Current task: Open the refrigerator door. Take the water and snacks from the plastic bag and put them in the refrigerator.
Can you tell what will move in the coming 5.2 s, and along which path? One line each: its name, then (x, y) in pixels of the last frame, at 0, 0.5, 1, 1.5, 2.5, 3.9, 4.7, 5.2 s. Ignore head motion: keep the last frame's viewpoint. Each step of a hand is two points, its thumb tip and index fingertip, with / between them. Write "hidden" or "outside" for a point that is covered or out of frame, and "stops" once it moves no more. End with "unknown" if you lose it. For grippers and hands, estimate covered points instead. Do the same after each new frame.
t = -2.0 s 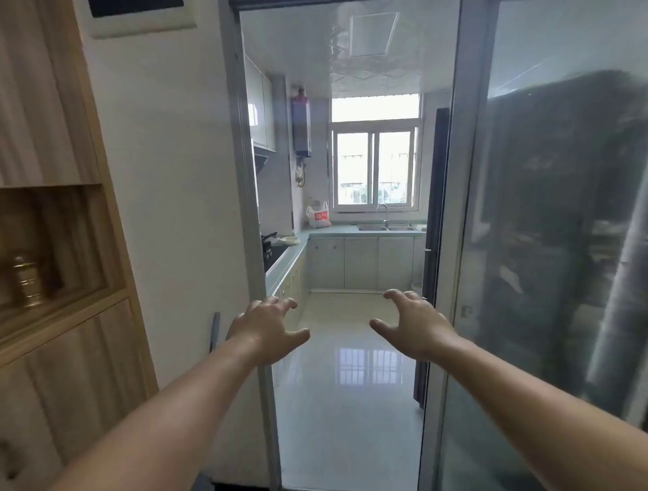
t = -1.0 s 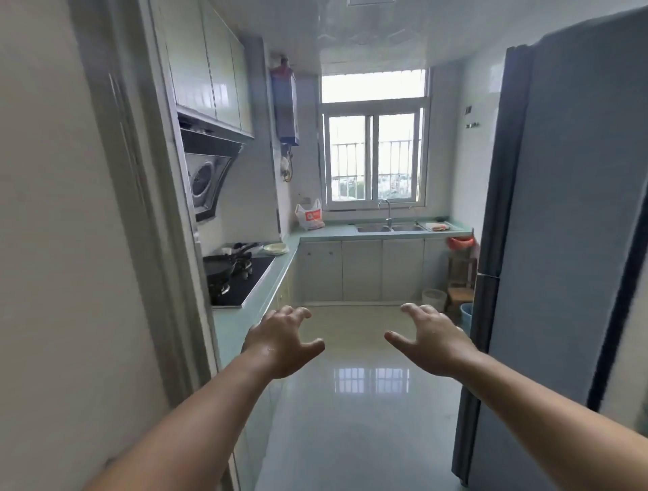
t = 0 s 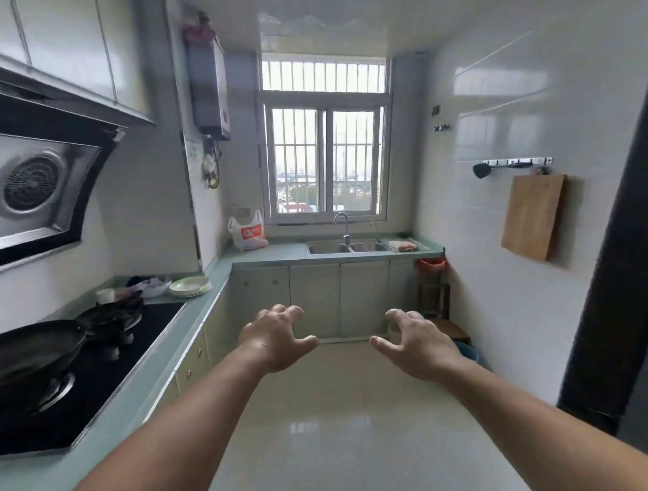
upper refrigerator door: (615, 278) (615, 278) (615, 278) (615, 278) outside outside (593, 266) hidden
left hand: (318, 335)/(304, 310) (349, 280)/(343, 269) (450, 243)/(447, 233) (559, 241)/(569, 234) (598, 245)/(615, 249) (441, 232)/(447, 233) (402, 248)/(403, 256) (408, 275)/(409, 281)
right hand: (369, 335)/(384, 312) (379, 278)/(388, 270) (467, 238)/(481, 230) (564, 227)/(583, 222) (595, 220)/(605, 224) (439, 216)/(440, 216) (371, 230)/(366, 228) (369, 270)/(367, 276)

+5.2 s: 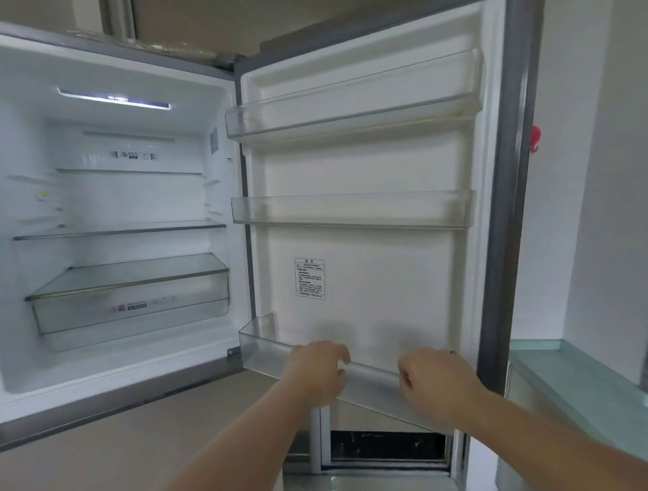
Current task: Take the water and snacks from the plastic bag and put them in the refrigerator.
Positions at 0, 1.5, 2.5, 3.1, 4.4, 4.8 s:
upper refrigerator door: (370, 223) (354, 213) hidden hidden hidden hidden
left hand: (346, 365)/(350, 358) (366, 342)/(372, 323) unknown
right hand: (408, 371)/(412, 383) (418, 356)/(421, 346) unknown

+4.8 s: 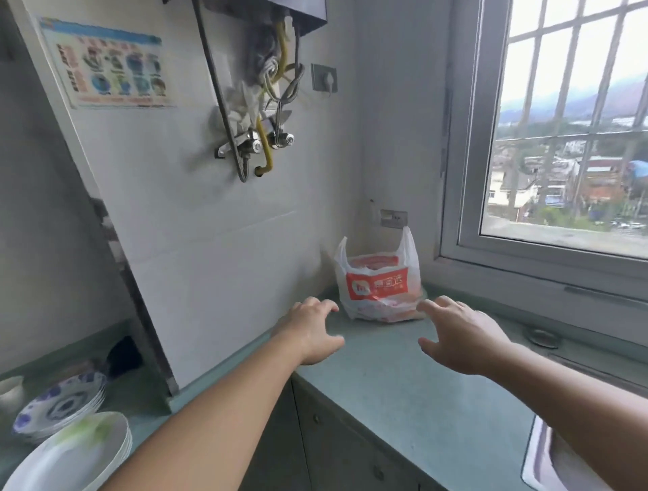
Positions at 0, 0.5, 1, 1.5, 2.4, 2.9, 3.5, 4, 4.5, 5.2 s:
water bottle with red cap and label: hidden (371, 270) (371, 270) (371, 270) (354, 271) (357, 271) (375, 253) (401, 225) (399, 203) (625, 228)
blue bag of chips: hidden (357, 262) (357, 262) (361, 268) (351, 273) (355, 279) (354, 268) (358, 240) (357, 193) (528, 211)
left hand: (341, 334)/(338, 304) (361, 276)/(358, 262) (362, 251)/(367, 246) (366, 274)/(363, 272) (358, 280)/(349, 275) (359, 288)/(353, 275) (364, 270)/(363, 267) (361, 237)/(358, 235) (357, 189)/(368, 196) (541, 196)/(554, 211)
right hand: (414, 333)/(414, 300) (399, 274)/(400, 257) (381, 251)/(383, 244) (379, 262)/(377, 264) (351, 270)/(351, 262) (356, 267)/(357, 258) (368, 249)/(378, 239) (393, 217)/(410, 205) (390, 187)/(408, 181) (592, 207)/outside

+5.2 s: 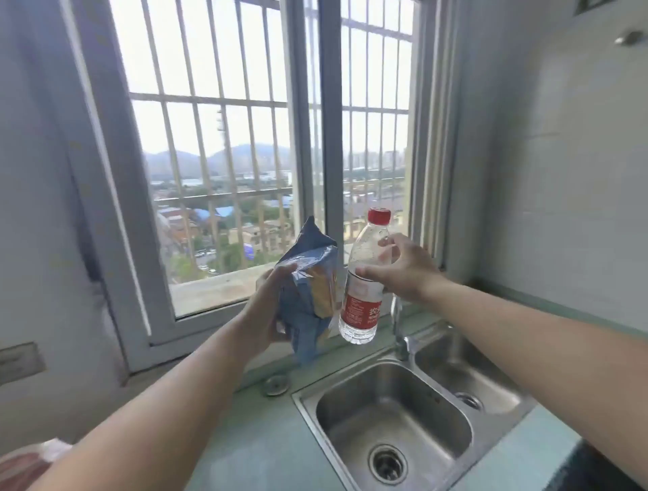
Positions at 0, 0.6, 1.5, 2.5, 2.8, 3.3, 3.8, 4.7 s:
water bottle with red cap and label: (367, 278) outside hidden hidden hidden hidden hidden hidden
blue bag of chips: (307, 291) outside hidden hidden hidden hidden hidden hidden
left hand: (300, 268)/(303, 278) outside unknown
right hand: (353, 270)/(376, 245) outside unknown

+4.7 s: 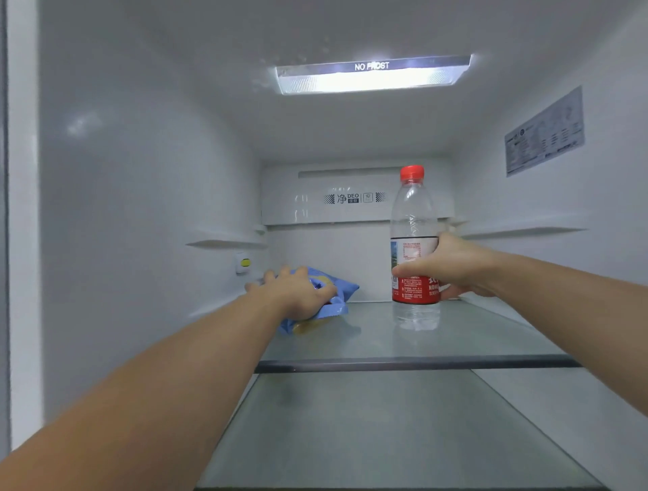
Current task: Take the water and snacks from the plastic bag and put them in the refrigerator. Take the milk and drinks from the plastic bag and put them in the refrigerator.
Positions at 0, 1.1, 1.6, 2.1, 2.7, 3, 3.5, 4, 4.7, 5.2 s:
blue bag of chips: (319, 300) (322, 298) (324, 298) (248, 323) (248, 323) (248, 323) hidden hidden hidden hidden
left hand: (332, 288)/(305, 279) (326, 284)/(304, 272) (334, 268)/(308, 257) (334, 311)/(325, 285) (402, 482)/(376, 361) unknown
right hand: (390, 279)/(402, 264) (397, 264)/(422, 253) (400, 270)/(414, 261) (388, 310)/(404, 290) outside/(585, 360) unknown

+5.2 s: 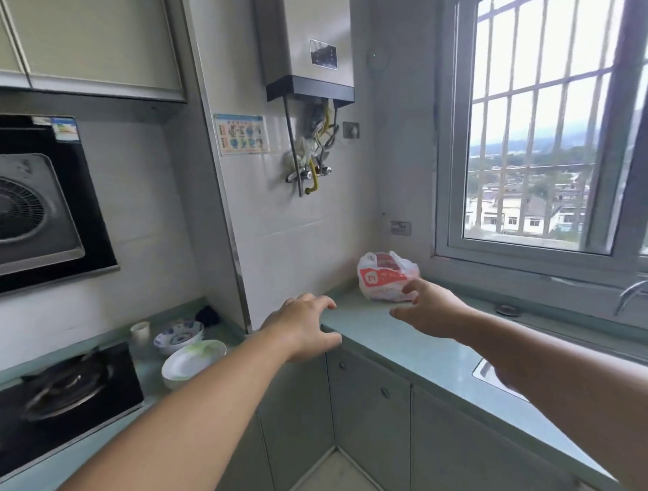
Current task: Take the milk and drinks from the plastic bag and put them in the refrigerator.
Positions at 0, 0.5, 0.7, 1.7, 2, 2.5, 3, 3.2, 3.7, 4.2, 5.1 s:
small milk carton: hidden hidden hidden (383, 271) (383, 271) (383, 274) (387, 280) (387, 281) (386, 275) (389, 282) (378, 254)
lavender drink can: hidden hidden hidden hidden hidden (383, 284) (383, 287) (383, 289) (385, 287) (389, 278) (389, 259)
left hand: (339, 333)/(337, 302) (340, 282)/(340, 264) (333, 266)/(333, 252) (373, 256)/(372, 250) (376, 256)/(379, 255) (377, 275)/(383, 273) (382, 284)/(388, 278) (381, 284)/(388, 278) (392, 285)/(391, 284) (393, 287)/(389, 276) (379, 252)/(380, 247)
right hand: (391, 308)/(400, 292) (379, 271)/(388, 257) (370, 256)/(379, 249) (385, 256)/(390, 252) (388, 259)/(383, 259) (390, 281)/(392, 283) (386, 290)/(390, 288) (381, 291)/(387, 292) (382, 293)/(388, 290) (384, 283)/(392, 282) (388, 260)/(393, 252)

